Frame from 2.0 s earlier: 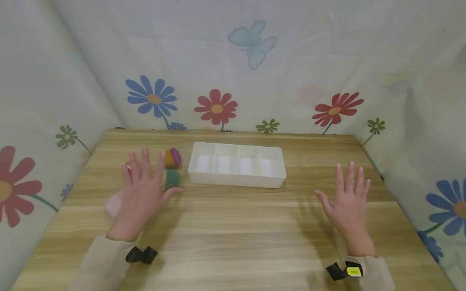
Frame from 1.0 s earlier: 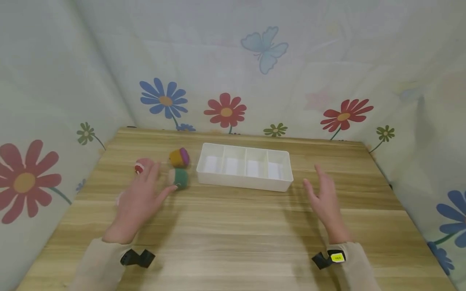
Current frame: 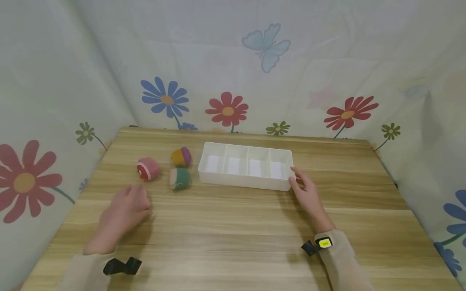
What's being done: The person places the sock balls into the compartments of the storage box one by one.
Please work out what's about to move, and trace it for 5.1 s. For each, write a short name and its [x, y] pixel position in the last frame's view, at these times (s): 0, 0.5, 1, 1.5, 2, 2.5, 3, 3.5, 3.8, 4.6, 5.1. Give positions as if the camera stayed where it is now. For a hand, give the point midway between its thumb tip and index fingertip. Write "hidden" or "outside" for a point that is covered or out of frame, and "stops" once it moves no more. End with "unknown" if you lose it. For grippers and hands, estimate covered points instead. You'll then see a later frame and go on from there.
light pink sock ball: [136, 199] [141, 199] [141, 198] [142, 195] [150, 189] [160, 184] [171, 177] [179, 172] [186, 168] [201, 159] [208, 158]
left hand: [146, 197] [144, 194] [145, 193] [144, 190] [153, 185] [161, 180] [171, 174] [181, 169] [187, 165] [203, 157] [209, 156]

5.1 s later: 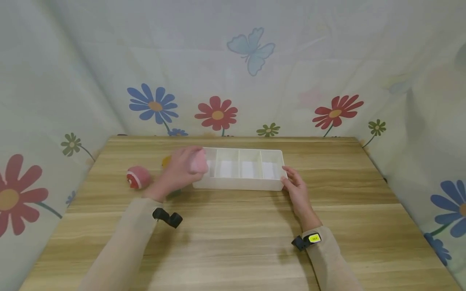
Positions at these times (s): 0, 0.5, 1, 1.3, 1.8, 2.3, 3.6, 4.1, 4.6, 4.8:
green and beige sock ball: [172, 189] [172, 189] [172, 189] [172, 189] [172, 189] [172, 189] [170, 184] [170, 182] [175, 175] [178, 172]
left hand: [199, 160] [205, 160] [209, 159] [209, 159] [206, 161] [194, 163] [174, 182] [174, 181] [178, 174] [182, 171]

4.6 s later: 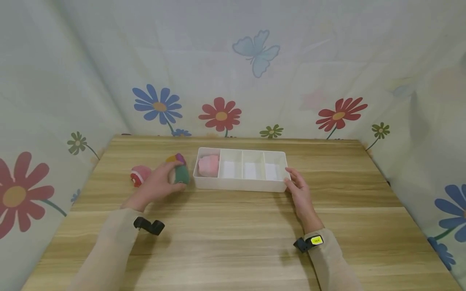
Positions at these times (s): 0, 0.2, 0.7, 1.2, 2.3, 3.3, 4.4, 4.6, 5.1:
green and beige sock ball: [180, 175] [183, 172] [185, 167] [195, 163] [230, 161] [231, 170] stops
left hand: [182, 174] [185, 171] [187, 167] [197, 162] [231, 161] [230, 163] [205, 163] [200, 164] [179, 164]

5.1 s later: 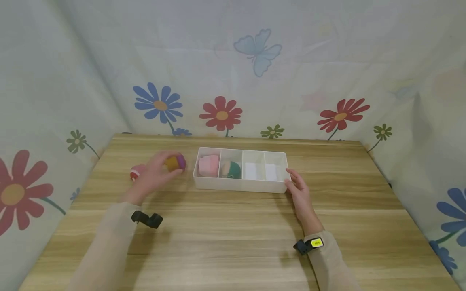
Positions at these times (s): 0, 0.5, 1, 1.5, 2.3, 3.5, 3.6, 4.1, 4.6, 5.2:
pink and red sock ball: [138, 174] [138, 174] [138, 174] [144, 173] [149, 167] [171, 160] [172, 160] [178, 158] [188, 158] [203, 158]
left hand: [178, 162] [159, 163] [149, 169] [148, 171] [153, 163] [174, 157] [175, 156] [182, 156] [191, 156] [204, 157]

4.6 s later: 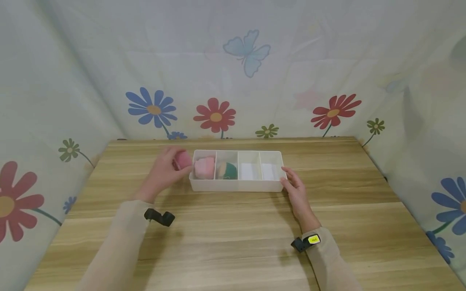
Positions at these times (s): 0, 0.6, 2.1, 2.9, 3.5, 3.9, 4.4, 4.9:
pink and red sock ball: [182, 160] [196, 160] [217, 160] [235, 162] [244, 163] [248, 165] [252, 165] [251, 168]
left hand: [187, 159] [200, 159] [221, 158] [237, 161] [246, 163] [250, 164] [253, 164] [252, 168]

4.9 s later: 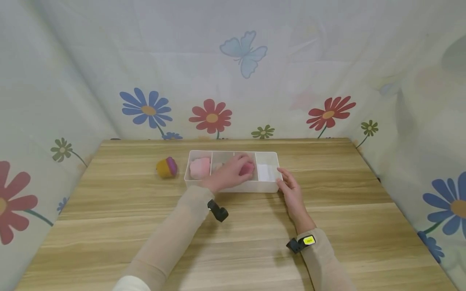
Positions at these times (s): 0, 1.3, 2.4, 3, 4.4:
left hand: [248, 169] [219, 160] [187, 157] [176, 159] [173, 168]

